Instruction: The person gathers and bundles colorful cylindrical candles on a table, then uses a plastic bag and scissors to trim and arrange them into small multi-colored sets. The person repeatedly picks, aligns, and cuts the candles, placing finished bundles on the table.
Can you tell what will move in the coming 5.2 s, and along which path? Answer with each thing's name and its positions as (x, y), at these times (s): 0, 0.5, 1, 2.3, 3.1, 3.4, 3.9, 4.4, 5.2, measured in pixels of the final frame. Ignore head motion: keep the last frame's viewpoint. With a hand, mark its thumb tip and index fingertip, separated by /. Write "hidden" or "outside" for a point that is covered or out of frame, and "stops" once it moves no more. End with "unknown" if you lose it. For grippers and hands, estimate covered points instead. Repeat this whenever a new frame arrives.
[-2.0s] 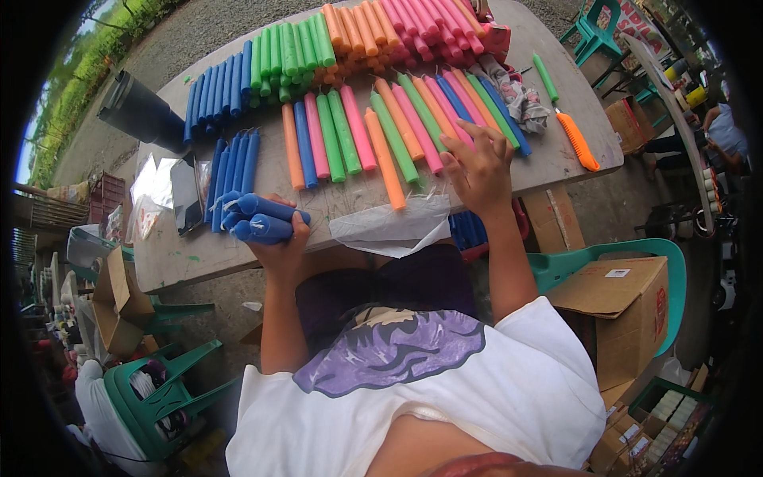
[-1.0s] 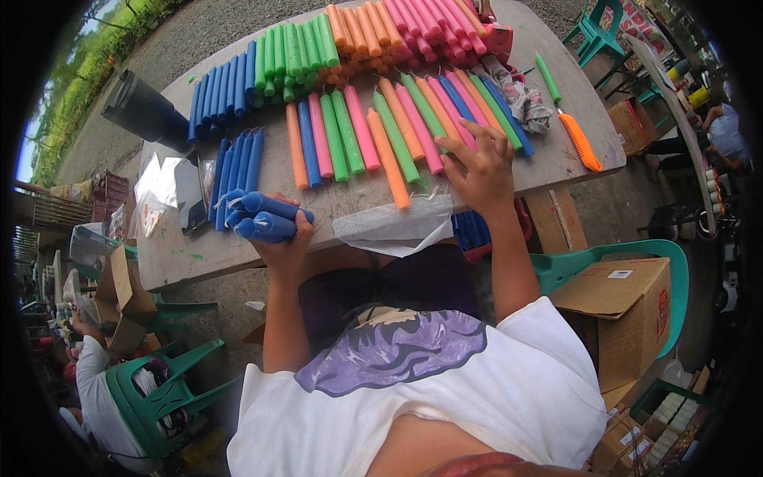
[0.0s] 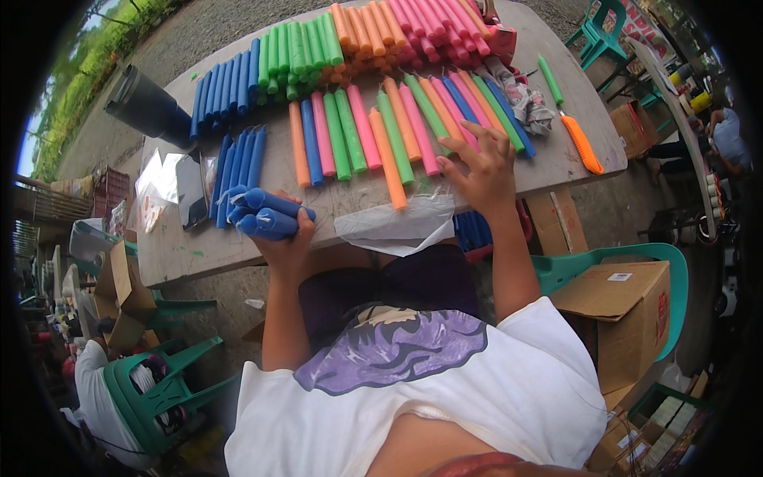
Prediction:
bunch of blue candles: (266, 215) (267, 214) (267, 212) (279, 182) (290, 187) (289, 194) stops
green candle: (395, 137) (395, 137) (395, 137) (390, 120) (325, 151) (312, 169) (312, 174) (307, 179) (305, 181)
left hand: (302, 213)/(259, 187) (306, 213)/(279, 197) (306, 211)/(282, 197) (311, 193)/(259, 184) (314, 200)/(302, 184) (318, 205)/(297, 192) (314, 207)/(300, 198) (318, 207)/(307, 193) (325, 210)/(301, 185)
right hand: (442, 162)/(445, 142) (440, 166)/(438, 143) (428, 180)/(423, 154) (397, 145)/(419, 141) (325, 196)/(316, 168) (329, 200)/(313, 176) (333, 201)/(313, 177) (328, 210)/(308, 176) (323, 209)/(309, 180)

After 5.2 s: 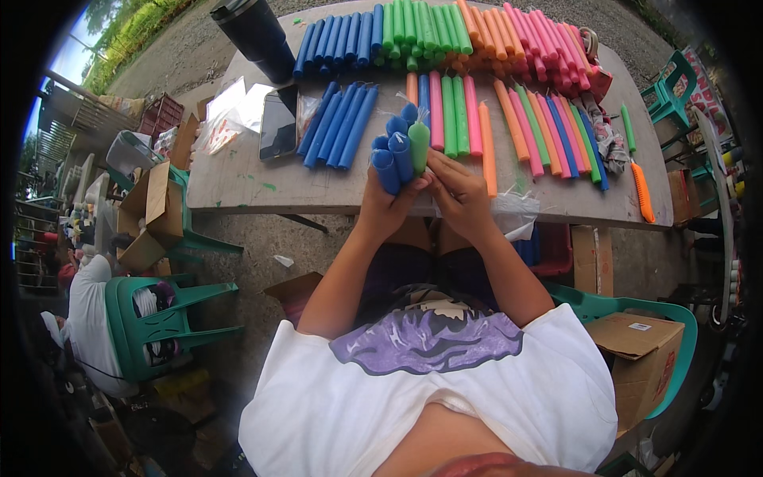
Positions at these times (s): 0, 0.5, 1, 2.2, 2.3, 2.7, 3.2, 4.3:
bunch of blue candles: (392, 155) (386, 153) (375, 151) (364, 157) stops
green candle: (418, 145) (415, 149) (441, 126) (504, 115) stops
blue candle: hidden hidden (432, 154) (494, 122) (497, 128) (495, 118) stops
orange candle: (488, 148) (488, 148) (488, 148) (488, 148) (488, 148) (483, 117) (482, 115) (479, 109)
left hand: (427, 180)/(409, 149) (388, 179)/(381, 144) (408, 163)/(396, 146) (396, 166)/(387, 149) (396, 168)/(389, 149) (399, 169)/(394, 152) (399, 172)/(400, 157) (397, 173)/(392, 152)
right hand: (425, 178)/(421, 147) (406, 193)/(421, 148) (418, 175)/(430, 143) (479, 177)/(489, 154) (473, 196)/(482, 171) (484, 165)/(485, 143) (485, 161)/(483, 142) (481, 166)/(465, 147)

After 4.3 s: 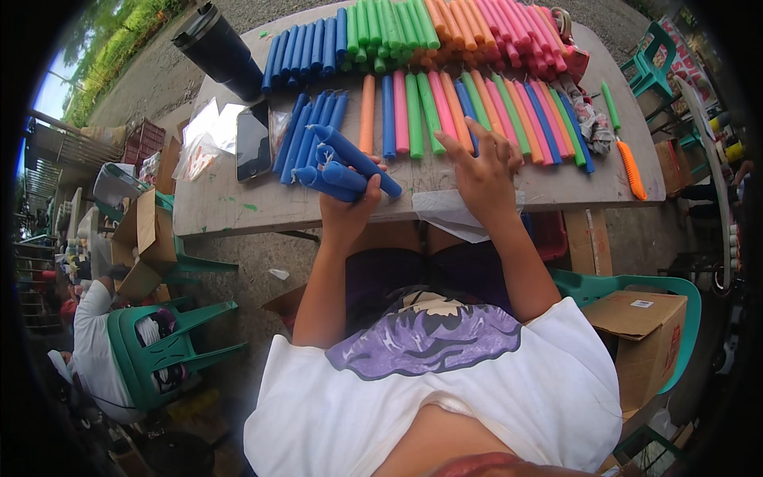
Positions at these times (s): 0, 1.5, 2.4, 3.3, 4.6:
pink candle: (442, 107) (440, 103) (420, 99) (418, 112) (418, 112)
green candle: (430, 112) (430, 112) (430, 112) (436, 102) (391, 156)
left hand: (375, 180)/(368, 159) (372, 176)/(347, 147) (374, 177)/(354, 150) (376, 176)/(365, 155) (383, 184)/(373, 172)
right hand: (461, 162)/(443, 144) (437, 151)/(450, 139) (428, 139)/(432, 109) (444, 140)/(448, 126) (410, 184)/(394, 154)

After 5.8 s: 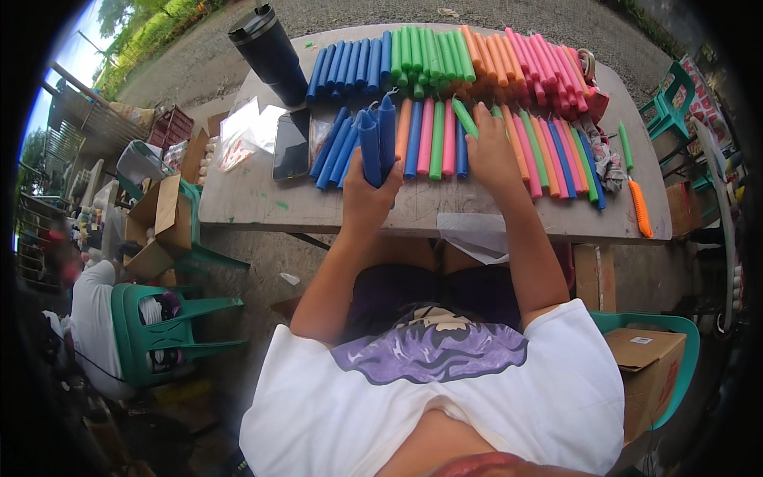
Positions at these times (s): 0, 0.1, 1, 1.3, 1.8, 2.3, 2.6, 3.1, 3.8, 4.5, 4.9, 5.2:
bunch of blue candles: (376, 141) (359, 126) (361, 135) (365, 131) (350, 121) (359, 121) (323, 92) (348, 61) stops
group of blue candles: (336, 150) (336, 150) (354, 138) (368, 139) (350, 136) (359, 135) (323, 104) (345, 66) stops
green candle: (465, 118) (470, 110) (473, 135) stops
blue candle: hidden hidden hidden hidden hidden (363, 154) (363, 154) (363, 154) (363, 154) (300, 54) (319, 63) (315, 73)
left hand: (400, 165)/(388, 152) (375, 154)/(354, 136) (380, 156)/(328, 121) (377, 152)/(329, 125) (360, 146)/(328, 122) (360, 148)/(336, 121) (345, 100)/(328, 98) (374, 53)/(341, 62) (340, 41)/(320, 36) (308, 78)/(295, 61) (320, 69)/(314, 58) (394, 145)/(454, 134)
right hand: (469, 135)/(480, 106) (474, 137)/(481, 108) (532, 198)/(536, 176) (559, 209)/(563, 191) (584, 230)/(585, 218) (595, 249)/(595, 239) (597, 250)/(598, 242) (594, 260)/(595, 250) (584, 244)/(584, 234) (499, 189)/(493, 177) (509, 162)/(505, 142) (388, 218)/(365, 188)

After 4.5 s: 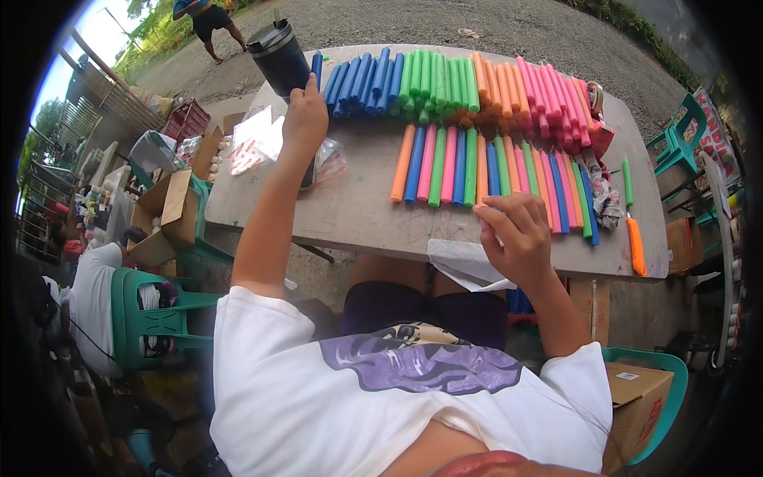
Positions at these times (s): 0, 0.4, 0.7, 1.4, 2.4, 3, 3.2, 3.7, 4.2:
blue candle: (316, 70) (333, 82) (329, 90) stops
crumpled patterned rag: (606, 196) (606, 196) (606, 196) (599, 177) (469, 177) (469, 229) (559, 196) (616, 217) (616, 217)
left hand: (320, 96)/(310, 77) (331, 90)/(327, 77) (394, 171)/(452, 165) (346, 195)/(396, 176) (449, 181)/(484, 174) (473, 207)/(507, 191) (497, 267)/(522, 241) (332, 167)/(329, 159) (331, 159)/(326, 152)
right hand: (489, 222)/(484, 210) (501, 197)/(497, 178) (380, 241)/(361, 211) (593, 175)/(606, 160) (443, 181)/(451, 178) (449, 237)/(450, 219) (558, 189)/(562, 176) (582, 173)/(590, 157) (549, 191)/(554, 176)

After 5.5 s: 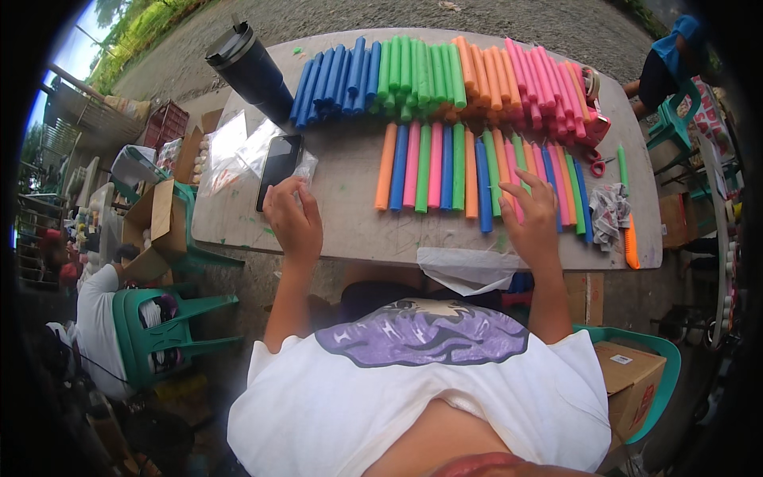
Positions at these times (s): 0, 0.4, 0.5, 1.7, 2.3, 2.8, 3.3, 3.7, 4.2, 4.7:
pink candle: (411, 163) (411, 163) (411, 163) (411, 163) (411, 163) (411, 163) (411, 163) (411, 163) (413, 156) (415, 205)
clear plastic bag: hidden (415, 251) (442, 229) (442, 173) (437, 175) (426, 209) (412, 249) (404, 269) (393, 268) (385, 280)
left hand: (305, 190)/(301, 186) (360, 273)/(374, 246) (332, 271)/(351, 247) (367, 255)/(364, 245) (367, 253)/(366, 243) (436, 271)/(459, 243) (412, 260)/(424, 222) (407, 267)/(409, 250) (384, 267)/(367, 273) (379, 267)/(368, 264)
right hand: (503, 205)/(506, 185) (450, 243)/(445, 225) (461, 228)/(461, 214) (471, 213)/(466, 205) (467, 217)/(463, 201) (424, 245)/(413, 239) (433, 251)/(432, 241) (425, 255)/(430, 248) (406, 225)/(410, 194) (420, 262)/(419, 246)

